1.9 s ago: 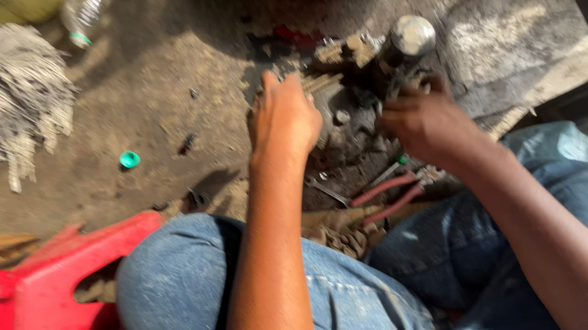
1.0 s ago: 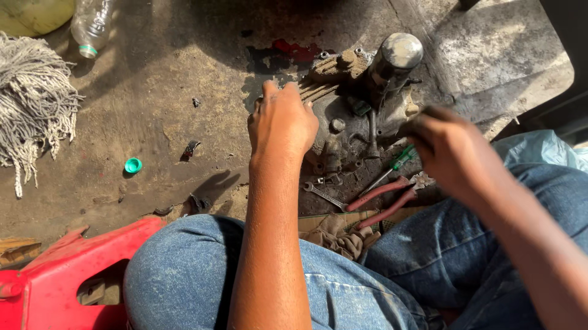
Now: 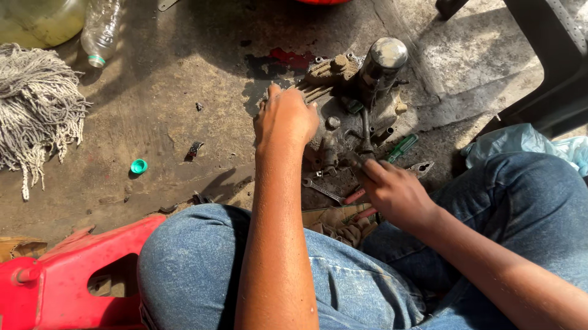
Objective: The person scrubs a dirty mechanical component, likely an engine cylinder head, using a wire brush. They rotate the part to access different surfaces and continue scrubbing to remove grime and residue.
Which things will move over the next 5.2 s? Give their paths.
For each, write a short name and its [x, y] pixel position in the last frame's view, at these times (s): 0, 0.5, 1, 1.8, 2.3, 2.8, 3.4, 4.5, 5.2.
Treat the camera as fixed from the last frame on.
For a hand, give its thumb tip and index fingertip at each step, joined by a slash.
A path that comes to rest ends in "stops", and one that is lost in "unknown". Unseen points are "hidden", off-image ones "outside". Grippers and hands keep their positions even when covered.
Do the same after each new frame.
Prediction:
small dark scrubbing tool: [356, 161] [355, 147] [355, 148] [359, 147] [362, 143] [357, 135] [394, 130] [387, 102] hidden
left hand: [313, 107]/[299, 104] [314, 111]/[301, 116] [317, 109]/[301, 110] [315, 114]/[296, 110] [312, 114]/[295, 117] [309, 114]/[292, 115] [301, 109]/[284, 117] [301, 111]/[288, 117] [306, 111]/[289, 115]
right hand: [364, 181]/[355, 165] [366, 177]/[357, 161] [365, 181]/[357, 163] [361, 169]/[356, 165] [366, 154]/[356, 144] [359, 154]/[348, 140] [382, 133]/[380, 124] [394, 107]/[397, 104] [382, 109]/[383, 102]

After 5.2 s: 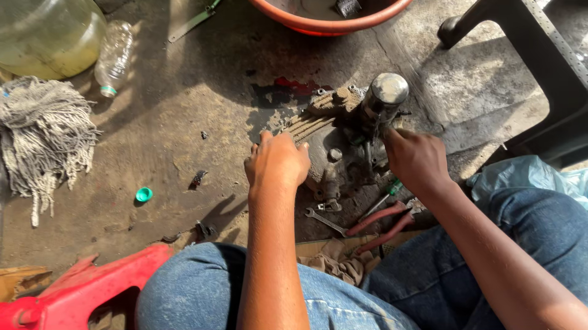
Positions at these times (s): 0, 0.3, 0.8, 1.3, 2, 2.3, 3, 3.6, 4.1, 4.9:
right hand: [385, 140]/[385, 131] [383, 143]/[390, 142] [381, 141]/[389, 149] [393, 132]/[391, 135] [393, 132]/[389, 136] [397, 137]/[389, 140] [391, 144]/[388, 140] [391, 154]/[391, 154] [390, 151]/[388, 151] [407, 136]/[403, 136]

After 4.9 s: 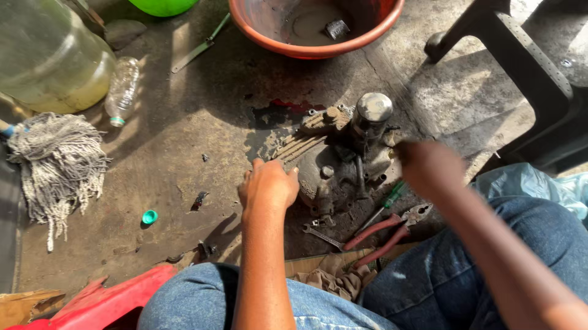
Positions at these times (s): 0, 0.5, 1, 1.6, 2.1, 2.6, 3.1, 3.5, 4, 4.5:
grimy metal engine casing: [333, 159] [332, 157] [331, 158] [339, 152] [357, 142] [340, 135] [351, 144] [357, 146] [356, 155] [376, 147]
small dark scrubbing tool: hidden [421, 149] [407, 142] [403, 136] [428, 113] [421, 113] [425, 106] [433, 103] [410, 129] [403, 97]
left hand: [294, 170]/[278, 170] [295, 174]/[278, 177] [322, 227]/[309, 219] [335, 221]/[322, 212] [365, 175]/[351, 193] [308, 117]/[321, 137] [330, 144]/[330, 161] [328, 150]/[331, 164] [346, 166]/[334, 193] [373, 131]/[354, 116]
right hand: [398, 149]/[395, 149] [410, 151]/[422, 154] [403, 148]/[410, 147] [401, 137]/[406, 139] [425, 113]/[427, 119] [419, 112]/[423, 117] [431, 102]/[422, 111] [440, 104]/[427, 112] [394, 137]/[395, 129] [392, 103]/[389, 97]

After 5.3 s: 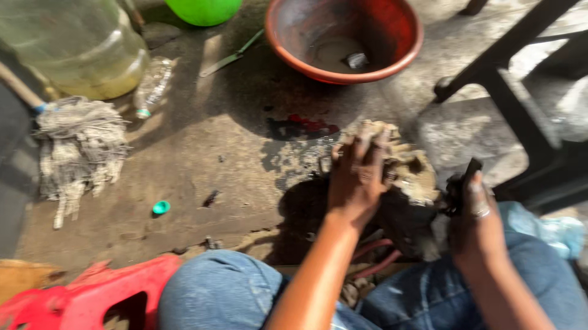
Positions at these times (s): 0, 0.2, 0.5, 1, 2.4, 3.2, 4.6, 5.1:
grimy metal engine casing: [402, 183] [404, 190] [394, 185] [375, 175] [372, 159] [364, 180] [358, 149] [361, 149]
small dark scrubbing tool: [471, 172] [457, 187] [447, 182] [428, 165] [473, 164] [482, 167] [432, 122] [424, 162]
left hand: [395, 166]/[387, 125] [394, 171]/[390, 125] [346, 152]/[325, 116] [322, 160]/[314, 158] [325, 175]/[291, 173] [300, 164]/[286, 171] [314, 166]/[304, 156] [315, 160]/[312, 166]
right hand: [480, 180]/[457, 182] [455, 193]/[442, 202] [447, 187]/[436, 188] [434, 175]/[430, 168] [467, 164]/[464, 161] [478, 165]/[476, 161] [432, 122]/[426, 121] [430, 168]/[424, 156]

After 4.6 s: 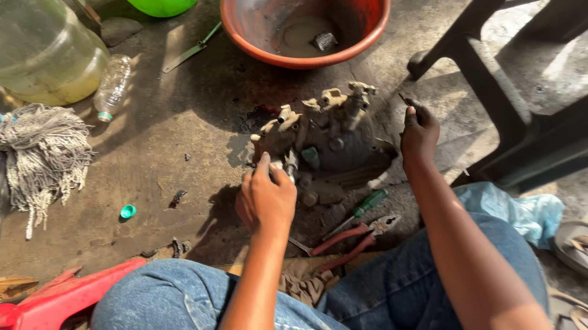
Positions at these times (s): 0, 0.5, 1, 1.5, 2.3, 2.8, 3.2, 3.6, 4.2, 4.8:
small dark scrubbing tool: [411, 105] [399, 153] [400, 149] [393, 144] [390, 147] [383, 152] [385, 151] [386, 150] [387, 150] [383, 155]
left hand: [274, 168]/[266, 157] [274, 161]/[275, 167] [271, 155]/[272, 162] [271, 153]/[271, 158] [272, 155]/[272, 156] [276, 153]/[275, 156] stops
right hand: [410, 106]/[405, 105] [404, 159]/[397, 146] [413, 148]/[409, 148] [407, 141]/[401, 138] [407, 144]/[403, 144] [396, 151]/[391, 151] [396, 149]/[394, 149] [397, 148]/[394, 147] [400, 147]/[398, 147] [383, 159]/[394, 159]

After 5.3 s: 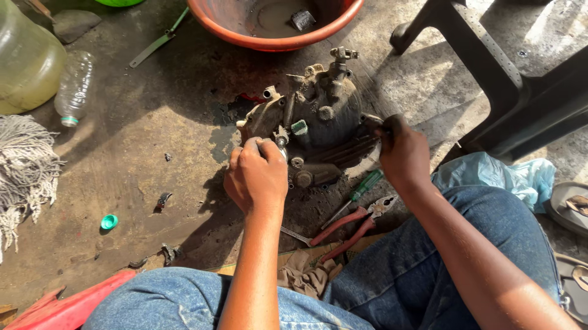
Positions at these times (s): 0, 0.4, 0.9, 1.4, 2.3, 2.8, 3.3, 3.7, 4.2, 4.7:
small dark scrubbing tool: [377, 130] [373, 130] [376, 127] [375, 130] [374, 127] [375, 130] [373, 131] [385, 133] [360, 135] [379, 125]
right hand: [381, 129]/[382, 131] [374, 130]/[378, 131] [377, 128]/[381, 130] [374, 136]/[381, 136] [375, 130]/[382, 130] [375, 130]/[379, 133] [374, 138]/[381, 136] [384, 128]/[381, 128] [362, 143]/[354, 140] [382, 130]/[375, 128]

